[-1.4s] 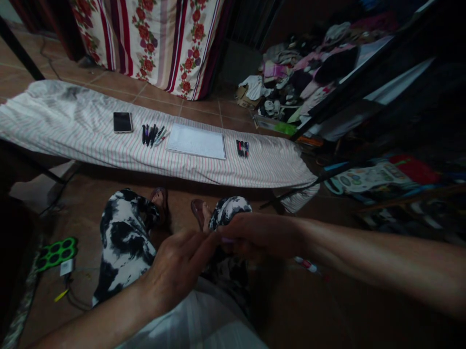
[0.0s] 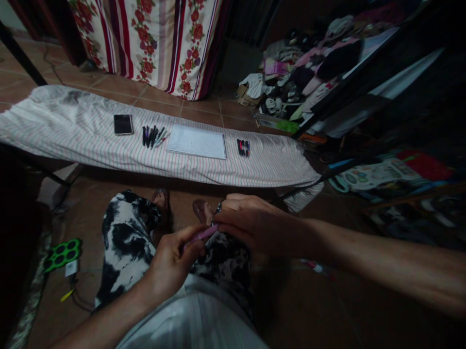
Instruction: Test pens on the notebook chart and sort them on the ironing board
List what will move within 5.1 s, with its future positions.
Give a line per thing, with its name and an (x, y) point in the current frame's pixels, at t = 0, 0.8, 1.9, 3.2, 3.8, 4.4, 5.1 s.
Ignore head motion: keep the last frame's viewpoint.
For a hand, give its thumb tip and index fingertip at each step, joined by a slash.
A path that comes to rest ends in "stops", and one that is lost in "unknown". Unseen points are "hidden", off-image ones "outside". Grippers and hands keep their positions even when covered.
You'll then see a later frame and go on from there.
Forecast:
pink pen: (205, 235) (219, 239) (206, 220) (204, 233) (203, 227) stops
left hand: (205, 240)/(210, 230) (199, 250)/(212, 238) (199, 230)/(205, 226) (199, 241)/(207, 240) (200, 233)/(206, 242) stops
right hand: (221, 226)/(223, 231) (226, 231)/(235, 243) (224, 215)/(220, 218) (221, 224)/(226, 230) (221, 221)/(218, 226) (220, 220)/(222, 223) (217, 223)/(221, 226)

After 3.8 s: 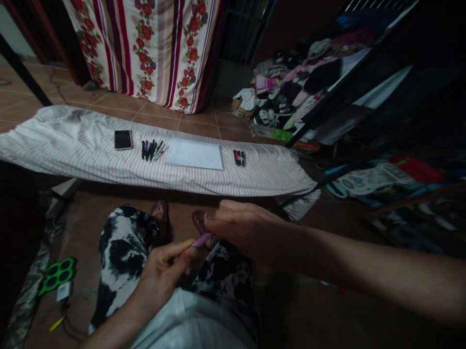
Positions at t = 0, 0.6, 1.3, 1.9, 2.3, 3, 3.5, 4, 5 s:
pink pen: (200, 241) (203, 240) (201, 242) (198, 249) (199, 253) (196, 251) (197, 243) (197, 237) (194, 237)
left hand: (198, 248)/(204, 256) (201, 248)/(205, 258) (200, 250)/(205, 257) (199, 254)/(202, 265) (197, 258)/(204, 262) (197, 257)/(203, 259) (198, 249)/(204, 260) (192, 245)/(193, 270) (198, 252)/(202, 229)
right hand: (217, 235)/(215, 239) (217, 233)/(219, 236) (214, 236)/(218, 239) (210, 240)/(218, 243) (211, 241)/(220, 247) (205, 236)/(219, 248) (206, 232)/(214, 236) (203, 232)/(205, 234) (209, 222)/(200, 226)

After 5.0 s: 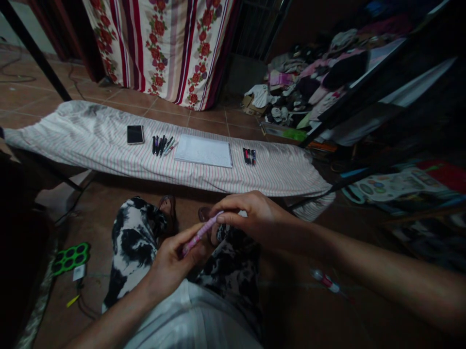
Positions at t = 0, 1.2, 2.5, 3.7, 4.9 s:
pink pen: (203, 231) (205, 232) (203, 222) (210, 221) (212, 229)
left hand: (206, 245)/(210, 224) (203, 244)/(208, 236) (203, 233)/(207, 225) (206, 231)/(211, 225) (215, 243)/(216, 240)
right hand: (218, 217)/(209, 220) (220, 219)/(213, 223) (217, 207)/(209, 211) (218, 210)/(211, 209) (221, 217)/(216, 217)

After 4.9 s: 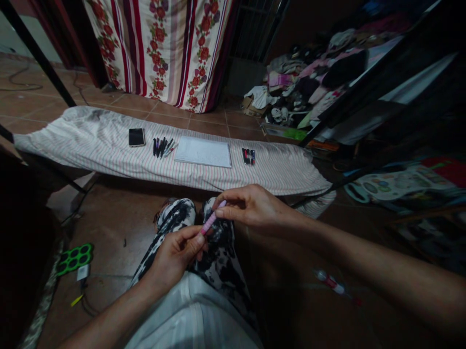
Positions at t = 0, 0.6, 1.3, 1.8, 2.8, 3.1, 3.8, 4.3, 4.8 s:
pink pen: (208, 224) (208, 232) (208, 238) (211, 245) (202, 280) (198, 281) (196, 275) (198, 271) (199, 285)
left hand: (211, 236)/(213, 235) (208, 242)/(209, 253) (204, 244)/(212, 241) (204, 252)/(212, 245) (199, 284)/(207, 278) (196, 287)/(196, 260) (195, 282)/(200, 273) (193, 280)/(199, 272) (195, 291)/(202, 283)
right hand: (217, 212)/(213, 213) (218, 221)/(216, 225) (223, 229)/(218, 231) (221, 241)/(221, 247) (211, 269)/(214, 280) (207, 272)/(211, 282) (198, 270)/(202, 279) (210, 262)/(210, 266) (211, 280)/(213, 284)

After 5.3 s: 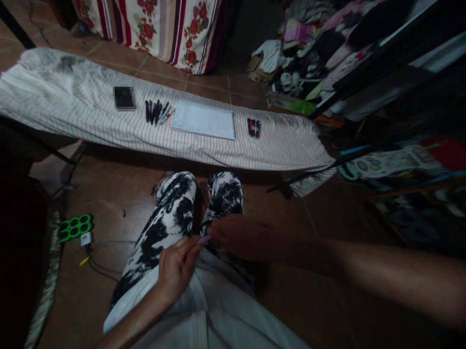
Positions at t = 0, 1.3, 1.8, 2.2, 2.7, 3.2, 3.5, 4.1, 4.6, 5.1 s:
pink pen: (203, 240) (202, 248) (199, 238) (199, 245) (200, 238) (198, 234) (199, 226) (206, 202) (206, 202) (206, 192)
right hand: (210, 233)/(214, 238) (215, 247)/(218, 251) (211, 236)/(212, 244) (207, 237)/(212, 248) (209, 234)/(214, 233) (207, 226)/(215, 244) (209, 225)/(213, 226) (214, 187)/(217, 195) (214, 186)/(203, 182) (206, 190)/(209, 190)

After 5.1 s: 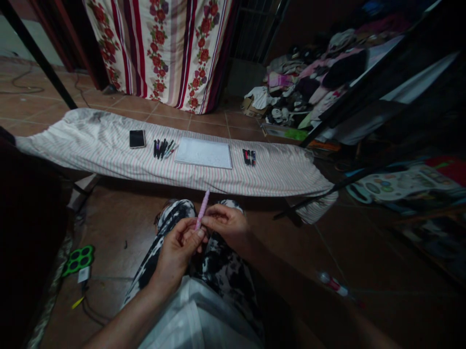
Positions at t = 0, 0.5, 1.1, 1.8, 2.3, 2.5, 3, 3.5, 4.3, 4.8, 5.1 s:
pink pen: (199, 221) (198, 225) (199, 226) (200, 225) (200, 233) (199, 234) (200, 231) (203, 224) (210, 202) (256, 155) (233, 135)
left hand: (207, 230)/(204, 223) (200, 226)/(206, 226) (201, 229)/(208, 229) (204, 231)/(209, 235) (199, 238)/(204, 246) (200, 238)/(206, 245) (200, 239)/(205, 246) (207, 228)/(210, 237) (215, 199)/(219, 197) (219, 178)/(220, 176) (207, 161)/(211, 159)
right hand: (199, 219)/(203, 219) (203, 211)/(197, 211) (203, 209)/(196, 209) (204, 209)/(198, 208) (211, 200)/(203, 197) (209, 199)/(204, 200) (209, 206)/(198, 202) (208, 202)/(200, 202) (207, 204)/(196, 191) (248, 144)/(245, 146) (228, 126)/(222, 131)

